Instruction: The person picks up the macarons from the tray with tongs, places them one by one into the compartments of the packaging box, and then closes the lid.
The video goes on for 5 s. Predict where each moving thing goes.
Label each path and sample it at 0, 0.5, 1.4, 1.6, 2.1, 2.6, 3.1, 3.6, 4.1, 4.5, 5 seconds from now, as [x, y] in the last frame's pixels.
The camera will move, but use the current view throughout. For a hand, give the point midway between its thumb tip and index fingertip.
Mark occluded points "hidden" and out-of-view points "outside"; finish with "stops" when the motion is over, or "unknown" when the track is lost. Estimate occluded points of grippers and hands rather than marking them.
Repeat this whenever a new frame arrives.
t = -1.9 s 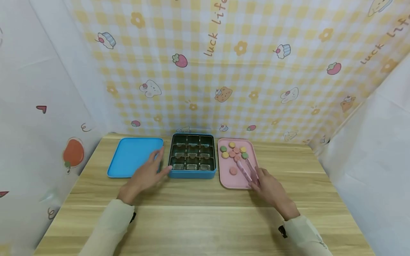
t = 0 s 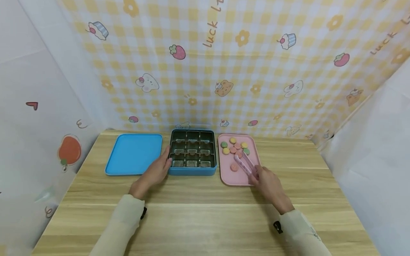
pink tongs: [246, 164] [246, 163] [246, 163] [246, 161] [242, 158] [233, 159] [225, 164] [220, 165] [218, 165] [219, 165] [230, 161]
pink macaron: [239, 154] [239, 154] [239, 153] [238, 152] [234, 149] [224, 150] [214, 156] [209, 159] [208, 158] [207, 164] [207, 164]
right hand: [252, 177] [253, 174] [253, 173] [253, 173] [248, 170] [240, 172] [232, 176] [228, 178] [225, 177] [226, 176] [237, 174]

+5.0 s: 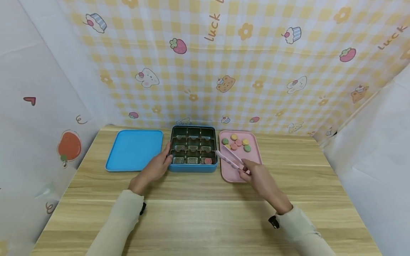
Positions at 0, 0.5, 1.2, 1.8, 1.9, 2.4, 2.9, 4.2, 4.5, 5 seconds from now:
pink tongs: [231, 159] [243, 165] [246, 171] [245, 171] [245, 170] [243, 164] [238, 158] [213, 160] [210, 161] [206, 162]
pink macaron: [234, 165] [234, 165] [235, 164] [235, 164] [235, 163] [233, 156] [227, 149] [201, 153] [198, 155] [195, 157]
right hand: [238, 172] [250, 175] [254, 181] [253, 180] [253, 179] [251, 173] [245, 168] [220, 173] [216, 174] [214, 175]

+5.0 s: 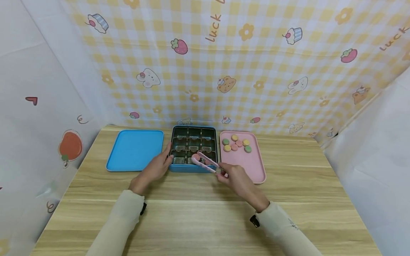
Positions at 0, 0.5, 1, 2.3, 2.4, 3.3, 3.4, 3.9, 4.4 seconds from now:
pink tongs: [207, 162] [206, 161] [213, 157] [243, 154] [243, 154] [241, 152] [240, 150] [226, 148] [205, 156]
pink macaron: [234, 147] [234, 147] [234, 147] [235, 146] [235, 146] [234, 144] [232, 142] [217, 140] [193, 149]
right hand: [214, 175] [213, 174] [220, 169] [249, 165] [248, 165] [246, 164] [244, 162] [232, 162] [212, 167]

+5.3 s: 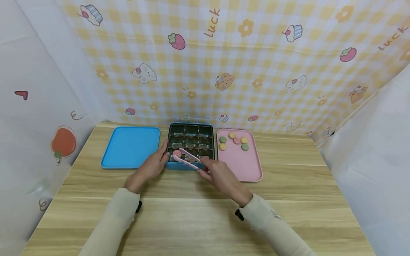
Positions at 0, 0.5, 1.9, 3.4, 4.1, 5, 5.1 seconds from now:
pink tongs: [189, 159] [189, 159] [197, 153] [242, 146] [242, 147] [240, 145] [239, 144]
right hand: [196, 170] [196, 170] [204, 166] [248, 157] [248, 157] [245, 156] [244, 156]

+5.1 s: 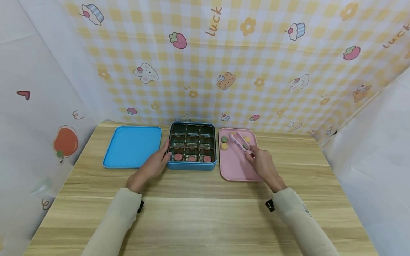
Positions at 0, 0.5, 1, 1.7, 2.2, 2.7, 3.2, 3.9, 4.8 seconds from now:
pink tongs: [241, 144] [234, 144] [226, 146] [219, 148] [218, 148] [227, 145] [235, 148] [233, 153] [233, 148]
pink macaron: [234, 137] [226, 135] [218, 138] [210, 142] [208, 147] stops
right hand: [246, 156] [239, 155] [231, 157] [226, 161] [224, 159] [233, 158] [239, 160] [239, 164] [238, 158]

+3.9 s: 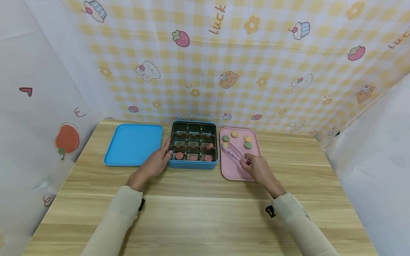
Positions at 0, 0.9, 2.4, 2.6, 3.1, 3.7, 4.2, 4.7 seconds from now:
pink tongs: [234, 153] [235, 147] [216, 142] [214, 144] [208, 146] stops
yellow macaron: [226, 145] [225, 139] [205, 134] [202, 136] [198, 139] [196, 141] [196, 141] [193, 145]
right hand: [240, 164] [240, 158] [223, 155] [219, 157] [214, 158] stops

